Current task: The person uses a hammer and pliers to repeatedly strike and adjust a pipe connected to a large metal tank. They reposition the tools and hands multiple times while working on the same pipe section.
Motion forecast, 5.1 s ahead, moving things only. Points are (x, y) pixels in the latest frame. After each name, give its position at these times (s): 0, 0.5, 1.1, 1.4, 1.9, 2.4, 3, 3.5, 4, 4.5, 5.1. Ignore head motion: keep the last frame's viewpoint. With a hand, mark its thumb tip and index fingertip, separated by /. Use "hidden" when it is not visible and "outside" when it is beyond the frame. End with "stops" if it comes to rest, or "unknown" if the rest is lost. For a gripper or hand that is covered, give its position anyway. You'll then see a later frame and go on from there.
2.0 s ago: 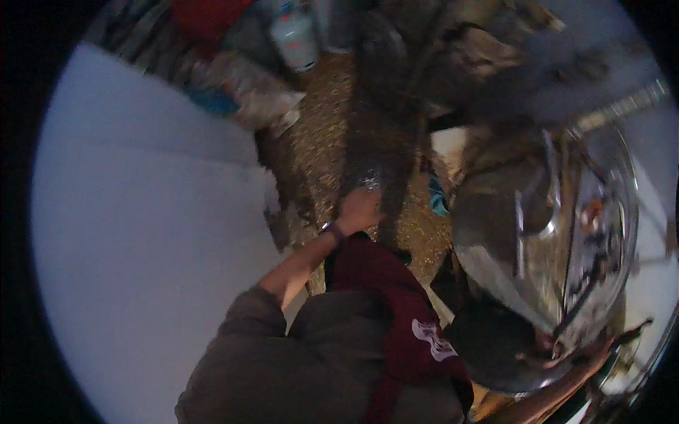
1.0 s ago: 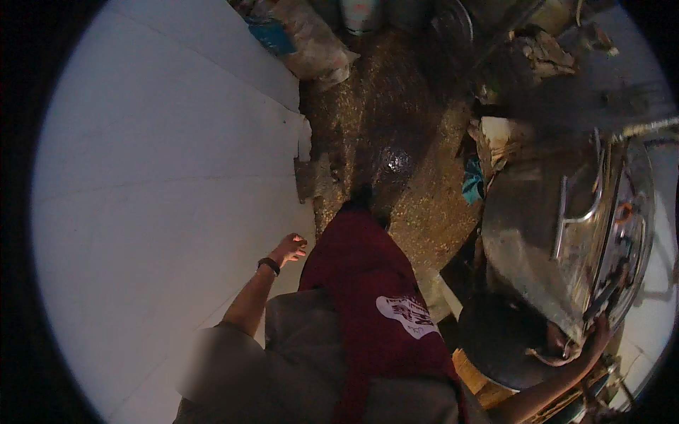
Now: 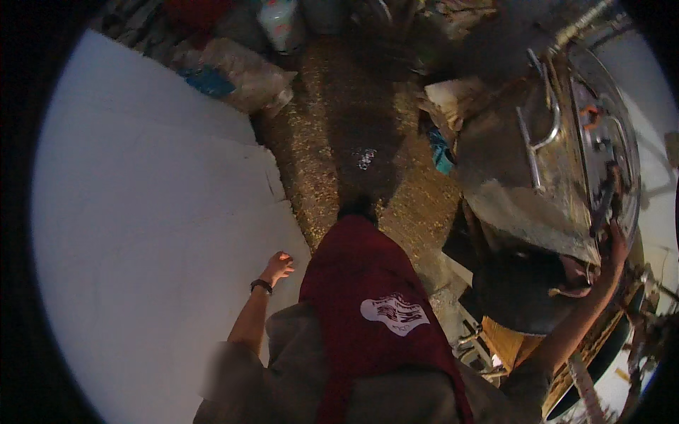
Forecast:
rusty pipe wrench: (615, 194) (615, 194) (615, 194) (615, 194) (615, 194) (618, 211) (618, 207) (657, 236) hidden hidden hidden
left hand: (292, 258)/(290, 258) (277, 204)/(278, 206) (275, 131)/(275, 133) (250, 148)/(249, 151) (303, 129)/(307, 123) unknown
right hand: (614, 223)/(609, 222) (610, 226)/(605, 225) (608, 233)/(608, 231) (607, 233)/(605, 230) (598, 220)/(594, 227) (592, 214)/(591, 214) (587, 212)/(586, 213) (615, 242)/(615, 245) unknown

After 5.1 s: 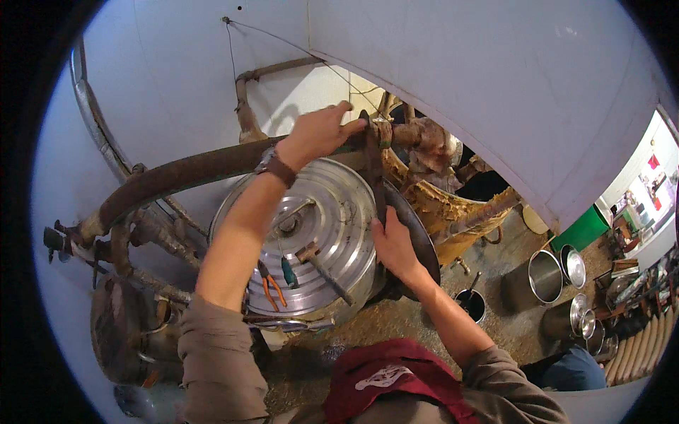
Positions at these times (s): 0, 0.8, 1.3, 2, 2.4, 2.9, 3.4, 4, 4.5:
rusty pipe wrench: (375, 170) (365, 172) (362, 171) (366, 174) (375, 164) (378, 158) (382, 154) (381, 148) (375, 167)
left hand: (360, 122)/(346, 114) (369, 125)/(352, 122) (309, 164)/(301, 146) (313, 163)/(302, 145) (340, 133)/(336, 113) (365, 104)/(367, 110) (367, 106)/(371, 110) (372, 108)/(376, 110) (366, 119)/(356, 129)
right hand: (374, 222)/(380, 210) (364, 215)/(371, 211) (362, 217)/(372, 213) (356, 211)/(359, 209) (374, 179)/(371, 181) (390, 161)/(379, 169) (400, 157)/(384, 174) (384, 158)/(388, 166) (366, 198)/(383, 181)

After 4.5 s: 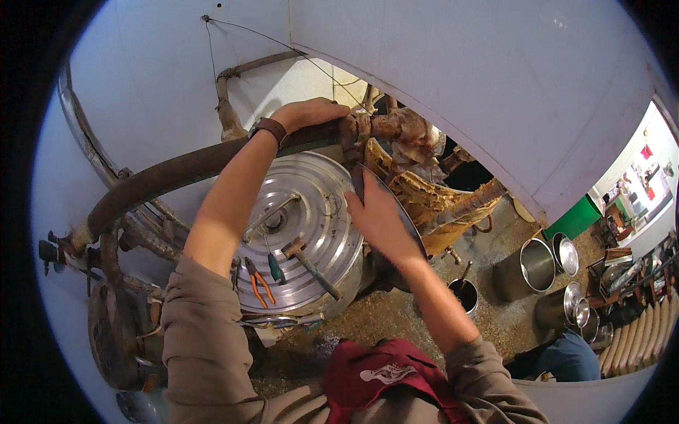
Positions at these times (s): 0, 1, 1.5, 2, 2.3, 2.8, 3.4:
rusty pipe wrench: (354, 161) (345, 162) (341, 163) (339, 166) (354, 161) (358, 163) (348, 169)
left hand: (346, 112)/(336, 122) (311, 156)/(307, 132) (308, 153)/(304, 130) (309, 154)/(307, 134) (313, 150)/(309, 133) (341, 98)/(332, 109) (342, 108)/(339, 109)
right hand: (346, 193)/(364, 174) (349, 218)/(362, 210) (344, 217)/(356, 206) (343, 208)/(351, 199) (352, 224)/(350, 220) (370, 204)/(375, 190) (350, 212)/(356, 198)

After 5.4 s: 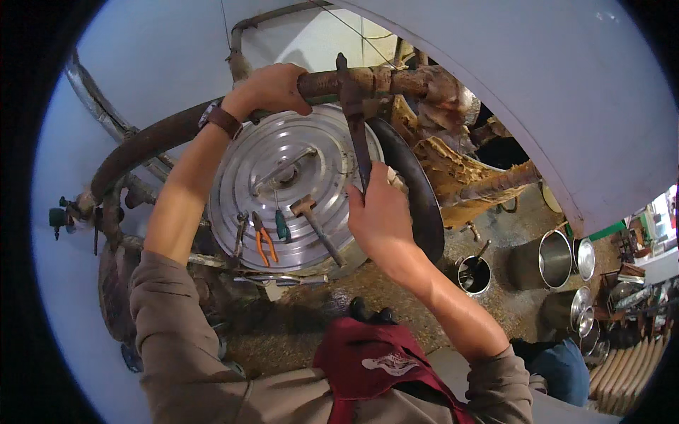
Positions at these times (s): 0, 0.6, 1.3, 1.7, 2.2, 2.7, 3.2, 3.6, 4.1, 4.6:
left hand: (303, 112)/(299, 90) (308, 105)/(303, 85) (307, 104)/(306, 83) (306, 104)/(305, 81) (309, 105)/(307, 82) (305, 103)/(302, 83) (337, 73)/(329, 57) (362, 51)/(362, 67) (357, 49)/(359, 61) (359, 52)/(353, 79)
right hand: (351, 190)/(370, 177) (361, 180)/(380, 172) (357, 184)/(376, 173) (355, 185)/(373, 174) (352, 182)/(371, 174) (369, 184)/(386, 172) (368, 172)/(383, 170) (372, 161)/(390, 171) (367, 167)/(386, 153) (371, 171)/(396, 160)

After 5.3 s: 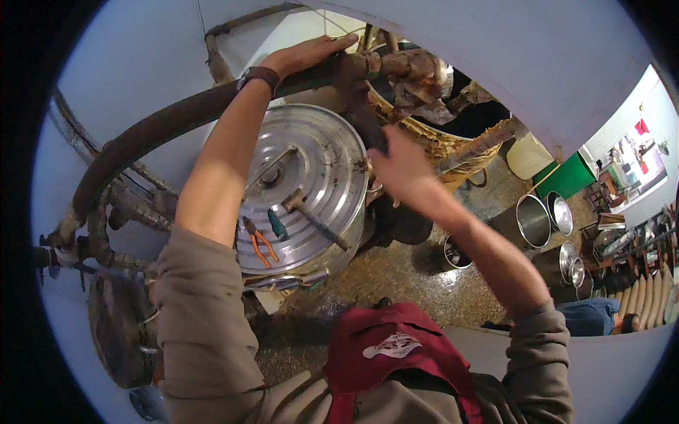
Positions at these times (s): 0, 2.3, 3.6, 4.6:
left hand: (342, 48)/(351, 44) (349, 49)/(336, 49) (301, 95)/(304, 71) (301, 94)/(298, 72)
right hand: (373, 151)/(384, 134) (378, 145)/(392, 133) (372, 152)/(381, 156) (368, 152)/(380, 148)

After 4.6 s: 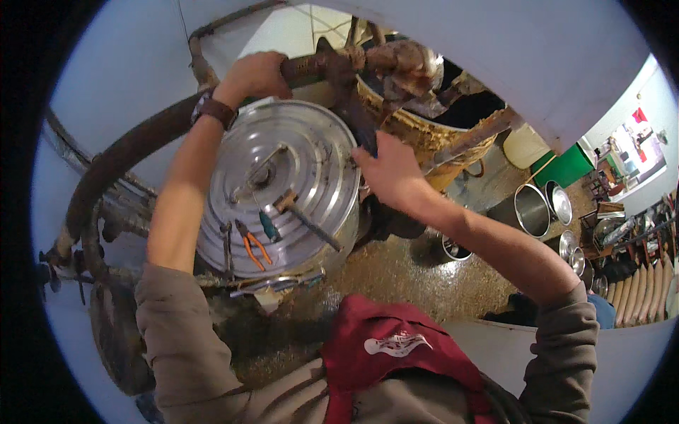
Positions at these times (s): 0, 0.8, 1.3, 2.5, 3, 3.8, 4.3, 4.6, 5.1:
rusty pipe wrench: (349, 98) (349, 96) (356, 107) (352, 87) (394, 156) (338, 123) (319, 181) stops
left hand: (284, 92)/(280, 70) (287, 91)/(282, 70) (288, 84)/(274, 77) (286, 86)/(285, 66) (279, 82)/(279, 67) (281, 89)/(279, 70) (277, 89)/(271, 74) (277, 91)/(271, 74) (261, 97)/(256, 83)
right hand: (355, 150)/(368, 146) (352, 150)/(367, 148) (364, 156)/(373, 160) (355, 121)/(364, 130) (405, 225)/(405, 229) (341, 160)/(339, 165) (328, 215)/(338, 219) (330, 206)/(336, 200) (309, 82)/(302, 63)

